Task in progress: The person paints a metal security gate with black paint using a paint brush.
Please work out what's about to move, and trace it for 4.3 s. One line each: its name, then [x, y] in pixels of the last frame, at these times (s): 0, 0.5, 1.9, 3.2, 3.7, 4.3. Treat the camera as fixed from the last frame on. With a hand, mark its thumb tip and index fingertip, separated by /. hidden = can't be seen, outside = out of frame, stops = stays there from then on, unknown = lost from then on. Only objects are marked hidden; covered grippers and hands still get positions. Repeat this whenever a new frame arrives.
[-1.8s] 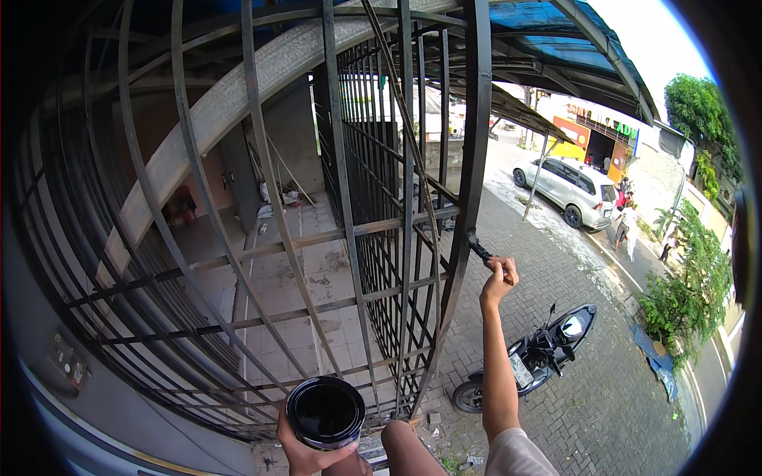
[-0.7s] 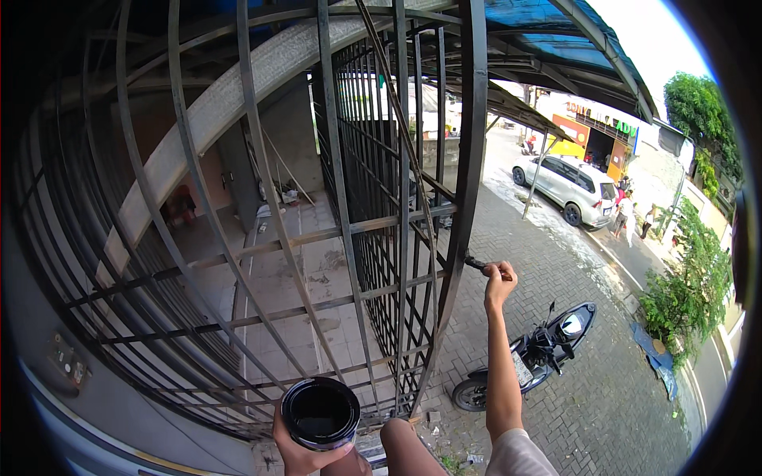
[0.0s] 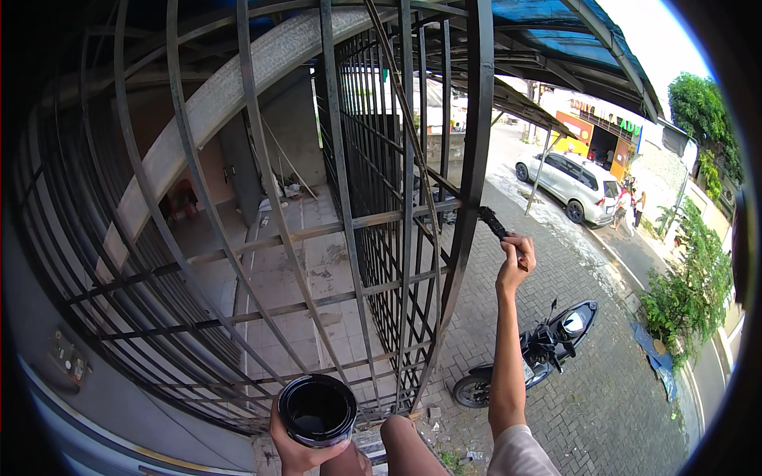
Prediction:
open can of black paint: [317, 411] hidden [406, 397] [410, 405] stops
paint brush with orange-tipped handle: [500, 231] [474, 270] [470, 289] [485, 261] [475, 286] [468, 301]
right hand: [508, 243]/[507, 241] [480, 278]/[480, 277] [473, 290]/[473, 291] [489, 271]/[491, 270] [478, 287]/[480, 287] [476, 295]/[477, 296]

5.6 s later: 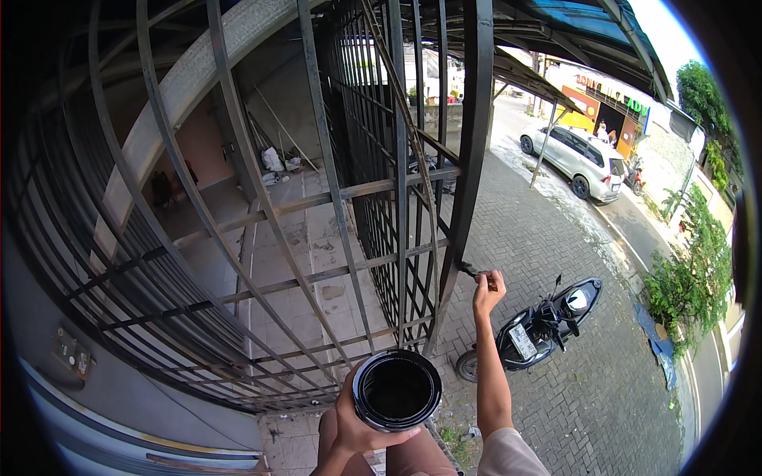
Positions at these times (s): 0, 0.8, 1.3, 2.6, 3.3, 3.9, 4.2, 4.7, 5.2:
open can of black paint: [396, 390] [397, 392] [390, 392] [386, 391] [381, 393] [378, 390] [376, 393] [370, 389] [364, 392]
paint brush with orange-tipped handle: [475, 274] [464, 282] [463, 271] [464, 280] [471, 285] [477, 251] [467, 283] [493, 191] [508, 154]
left hand: [414, 426]/[381, 363] [416, 427]/[381, 365] [409, 427]/[371, 365] [402, 428]/[367, 366] [402, 428]/[363, 367] [399, 424]/[362, 365] [406, 432]/[373, 372] [395, 425]/[361, 367] [389, 428]/[356, 370]
right hand: [483, 276]/[483, 278] [468, 285]/[469, 285] [463, 281]/[465, 279] [466, 288]/[466, 288] [473, 292]/[474, 291] [480, 264]/[482, 262] [474, 274]/[477, 276] [503, 200]/[502, 202] [521, 159]/[520, 163]

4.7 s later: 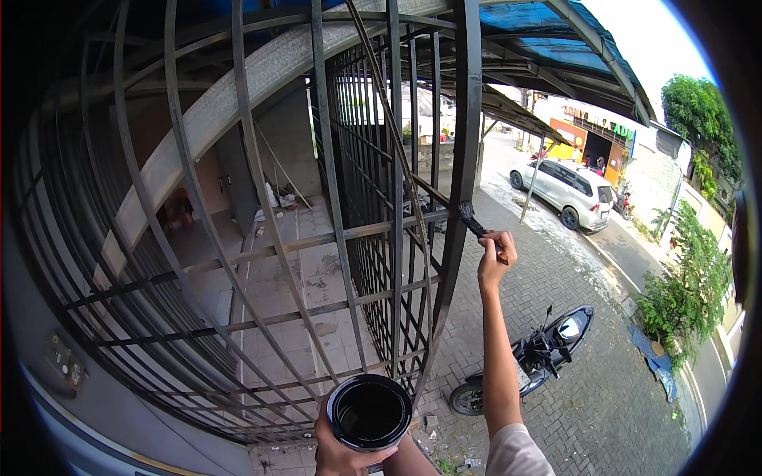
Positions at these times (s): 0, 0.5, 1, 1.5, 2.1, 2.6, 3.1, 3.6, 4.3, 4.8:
open can of black paint: [369, 412] [363, 414] [362, 414] [309, 418] [306, 448] [289, 425] [289, 427] [296, 429] [244, 421] [177, 358]
paint brush with orange-tipped handle: [479, 230] [491, 195] [487, 226] [401, 400] [306, 417] [298, 410] [323, 403] [322, 406] [286, 385] [196, 212]
left hand: [393, 444]/[360, 392] [388, 447]/[355, 394] [397, 450]/[361, 395] [328, 437]/[274, 391] outside/[296, 419] [309, 463]/[277, 409] [308, 459]/[270, 407] [315, 450]/[270, 401] [270, 462]/[232, 389] [193, 375]/[161, 329]
right hand: [487, 238]/[487, 240] [503, 199]/[503, 203] [500, 221]/[500, 225] [433, 401]/[431, 390] [296, 426]/[305, 415] [282, 399]/[294, 418] [315, 381]/[320, 398] [310, 407]/[317, 408] [286, 380]/[288, 381] [215, 189]/[213, 195]

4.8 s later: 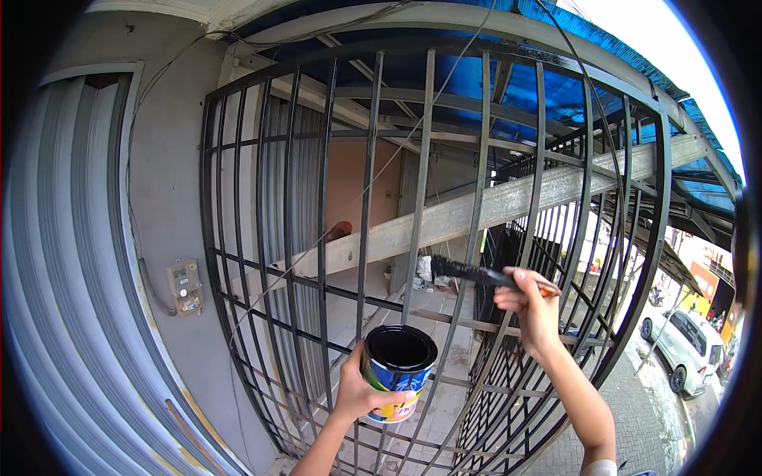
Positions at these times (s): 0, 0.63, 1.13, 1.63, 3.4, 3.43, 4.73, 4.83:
open can of black paint: [396, 372] [399, 255] [389, 215] hidden [394, 201] [390, 202] stops
paint brush with orange-tipped handle: [491, 277] [468, 81] [456, 65] [453, 68] [449, 92] [445, 97] [445, 75] [444, 83]
left hand: [411, 392]/[389, 343] [407, 264]/[399, 216] [391, 220]/[389, 181] unknown
right hand: [519, 271]/[506, 271] [466, 83]/[468, 77] [453, 70]/[455, 60] [446, 69]/[447, 62] [450, 89]/[450, 79] [449, 94]/[449, 86] [442, 73]/[449, 75] [441, 73]/[448, 75]

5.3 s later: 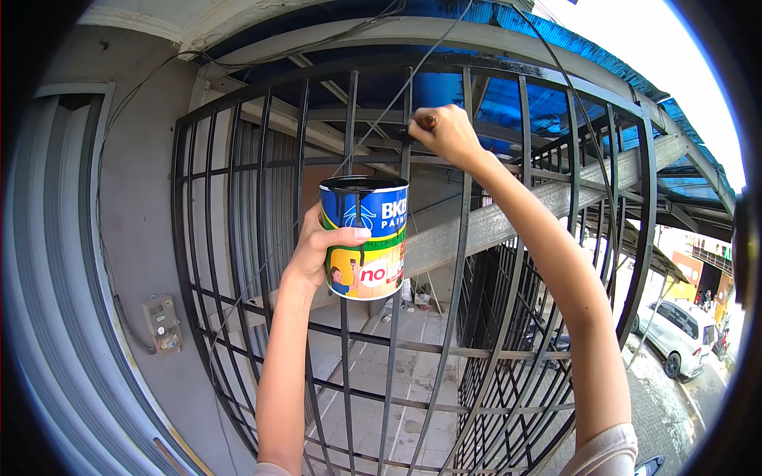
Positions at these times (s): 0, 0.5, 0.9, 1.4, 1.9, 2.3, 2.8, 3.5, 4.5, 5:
open can of black paint: [364, 238] [360, 244] [362, 248] [364, 263] [370, 267] [369, 282] [366, 316] [368, 339] [371, 381] [370, 382]
paint brush with orange-tipped handle: [424, 123] [421, 127] [426, 139] [415, 190] [421, 152] [404, 212] [413, 186] [410, 198] [415, 216] [403, 269]
left hand: [364, 239]/[364, 204] [360, 246]/[362, 210] [359, 249]/[362, 214] [362, 265]/[364, 230] [369, 268]/[370, 233] [367, 288]/[369, 247] [366, 328]/[366, 281] [381, 357]/[365, 307] [388, 405]/[365, 352] [386, 405]/[365, 353]
right hand: [413, 123]/[420, 125] [412, 123]/[422, 127] [422, 132]/[428, 135] [411, 185]/[418, 186] [421, 147]/[426, 152] [402, 212]/[410, 210] [410, 183]/[418, 182] [415, 215]/[417, 209] [411, 217]/[420, 216] [403, 276]/[415, 270]

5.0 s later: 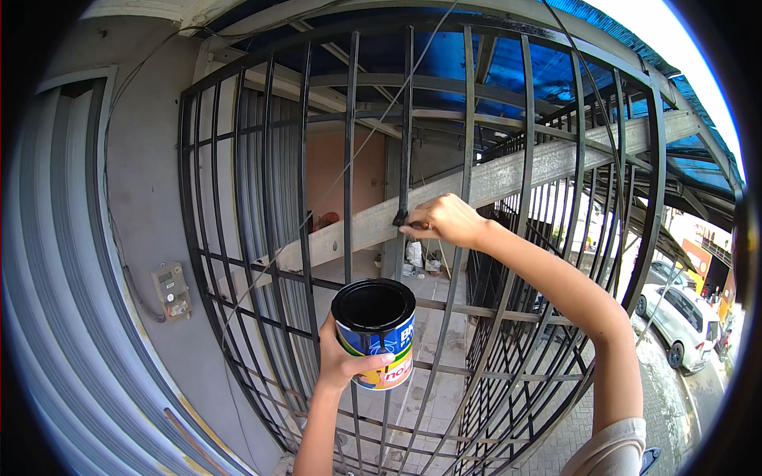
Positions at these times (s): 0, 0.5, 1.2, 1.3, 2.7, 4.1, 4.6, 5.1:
open can of black paint: [374, 333] [374, 353] [374, 371] [373, 373] [379, 423] [383, 428] hidden hidden
paint brush with orange-tipped handle: [411, 221] [405, 272] [426, 201] [417, 216] [421, 228] [419, 241] [414, 262] [405, 283]
left hand: [389, 357]/[370, 304] [389, 377]/[368, 325] [389, 399]/[367, 345] [389, 401]/[367, 347] [401, 452]/[351, 397] [406, 459]/[356, 400] unknown
right hand: [410, 228]/[423, 222] [412, 275]/[417, 271] [419, 200]/[429, 206] [416, 215]/[425, 218] [416, 230]/[423, 232] [414, 247]/[422, 247] [408, 274]/[417, 275] [405, 282]/[411, 282]

